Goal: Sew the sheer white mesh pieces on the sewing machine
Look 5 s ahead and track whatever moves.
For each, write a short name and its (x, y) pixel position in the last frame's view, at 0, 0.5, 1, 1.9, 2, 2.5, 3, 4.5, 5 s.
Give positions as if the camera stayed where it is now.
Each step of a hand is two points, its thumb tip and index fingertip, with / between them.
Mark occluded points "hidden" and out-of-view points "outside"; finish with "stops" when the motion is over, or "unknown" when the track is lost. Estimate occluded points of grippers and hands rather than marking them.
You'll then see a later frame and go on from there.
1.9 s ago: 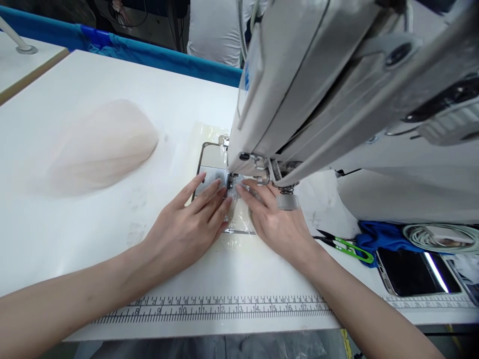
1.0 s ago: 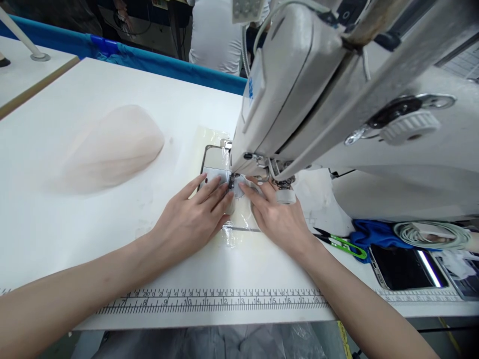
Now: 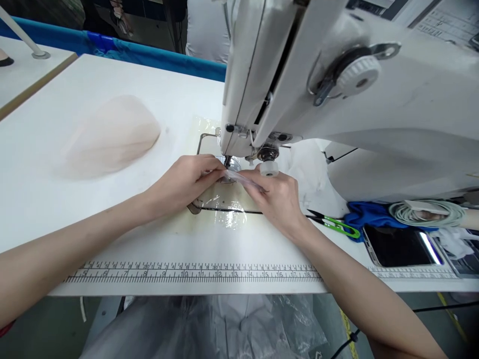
sheer white mesh piece: (234, 178) (233, 178) (233, 186) (229, 187) (229, 187) (227, 182) (226, 181) (226, 176) (226, 170)
left hand: (222, 169)/(228, 177) (230, 179)/(225, 177) (224, 183)/(225, 188) (223, 205)/(231, 190) (222, 205)/(230, 189) (224, 202)/(230, 184) (225, 197)/(232, 180) (226, 197)/(230, 178) (217, 189)/(219, 174)
right hand: (242, 176)/(237, 180) (234, 178)/(233, 180) (232, 184)/(230, 184) (240, 193)/(230, 190) (240, 193)/(231, 190) (242, 190)/(231, 187) (235, 191)/(229, 183) (235, 187)/(228, 177) (240, 182)/(240, 175)

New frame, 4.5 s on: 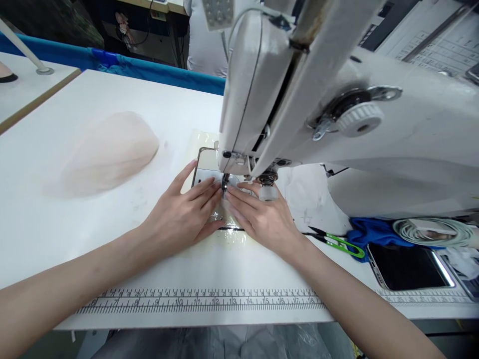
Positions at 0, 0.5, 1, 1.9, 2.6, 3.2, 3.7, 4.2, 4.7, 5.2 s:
left hand: (224, 217)/(229, 196) (214, 207)/(217, 191) (199, 188)/(204, 181) (222, 222)/(225, 196) (223, 221)/(226, 195) (219, 217)/(225, 198) (209, 215)/(221, 207) (212, 203)/(217, 197) (221, 190)/(222, 189) (222, 191)/(222, 194)
right hand: (234, 205)/(227, 194) (238, 200)/(239, 192) (259, 205)/(238, 205) (253, 208)/(231, 204) (252, 206)/(230, 197) (245, 206)/(229, 197) (234, 221)/(226, 212) (236, 196)/(230, 199) (228, 187)/(231, 190) (232, 190)/(232, 194)

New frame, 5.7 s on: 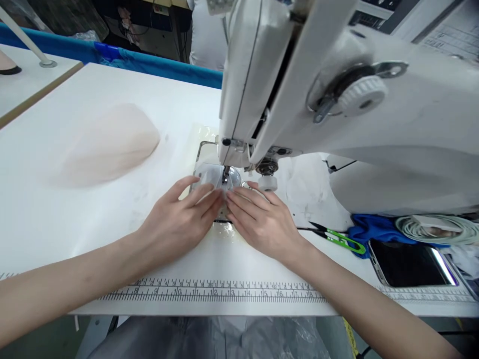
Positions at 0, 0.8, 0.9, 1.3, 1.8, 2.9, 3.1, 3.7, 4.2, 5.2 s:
sheer white mesh piece: (221, 183) (218, 180) (218, 180) (218, 177) (216, 176) (215, 170) (209, 170) (194, 181) (112, 228) (113, 138)
left hand: (212, 208)/(224, 201) (212, 209)/(226, 197) (211, 208)/(226, 197) (211, 204)/(225, 192) (210, 210)/(225, 201) (210, 190)/(217, 177) (193, 178)/(200, 178) (163, 186)/(172, 194) (70, 218)/(87, 217) (92, 105)/(102, 100)
right hand: (231, 213)/(226, 201) (232, 212)/(226, 200) (232, 212)/(226, 199) (232, 206)/(229, 196) (249, 200)/(226, 194) (255, 198)/(232, 188) (252, 198)/(234, 189) (239, 221)/(219, 215) (107, 242)/(124, 232) (154, 125)/(154, 122)

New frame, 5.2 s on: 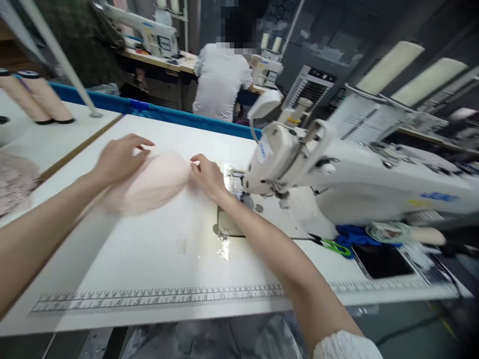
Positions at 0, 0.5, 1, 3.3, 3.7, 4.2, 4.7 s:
sheer white mesh piece: hidden (308, 204) (316, 218) (281, 309) (261, 316) (249, 287) (238, 266)
left hand: (149, 151)/(152, 147) (215, 241)/(229, 238) (299, 232)/(304, 220) (256, 275)/(253, 298) (264, 279)/(252, 295) (243, 250)/(221, 280) (228, 233)/(222, 255)
right hand: (193, 165)/(189, 162) (315, 221)/(298, 212) (338, 228)/(335, 229) (301, 254)/(305, 281) (271, 305)/(253, 283) (267, 268)/(256, 260) (257, 245)/(253, 246)

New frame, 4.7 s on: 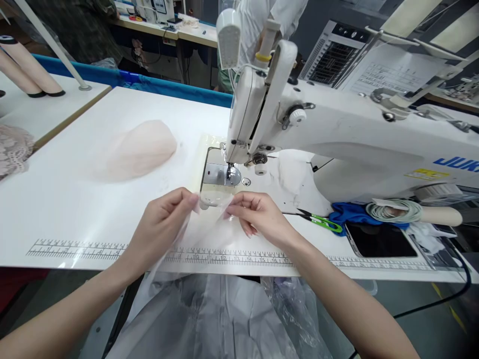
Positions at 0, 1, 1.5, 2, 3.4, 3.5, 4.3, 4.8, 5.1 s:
sheer white mesh piece: (204, 227) (232, 203) (233, 204) (233, 205) (229, 208) (229, 209) (228, 215) (220, 238) (229, 210)
left hand: (195, 195)/(190, 216) (225, 193)/(230, 196) (223, 194)/(229, 197) (225, 192)/(227, 197) (230, 191)/(232, 189) (229, 191)/(230, 191) (227, 194)/(233, 188) (231, 205)/(221, 217) (222, 194)/(225, 184)
right hand: (226, 209)/(225, 211) (238, 194)/(235, 191) (239, 194)/(234, 192) (238, 194)/(234, 191) (240, 198)/(234, 190) (241, 199)/(234, 191) (240, 202)/(234, 205) (237, 205)/(236, 211) (235, 186)/(232, 190)

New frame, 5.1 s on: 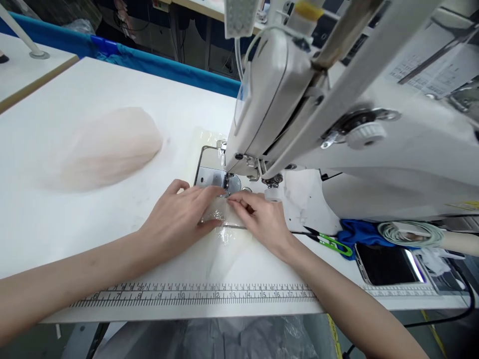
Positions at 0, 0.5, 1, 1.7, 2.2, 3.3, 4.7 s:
sheer white mesh piece: (225, 231) (227, 226) (226, 226) (229, 225) (232, 224) (231, 222) (232, 208)
left hand: (217, 211)/(221, 198) (220, 222)/(228, 209) (221, 222)/(223, 213) (221, 222)/(229, 209) (220, 221)/(228, 210) (220, 217)/(230, 207) (223, 208)/(232, 195)
right hand: (232, 201)/(228, 204) (236, 198)/(229, 194) (228, 207)/(227, 186) (238, 201)/(229, 186) (246, 198)/(238, 182) (251, 208)/(234, 199) (251, 205)/(238, 201)

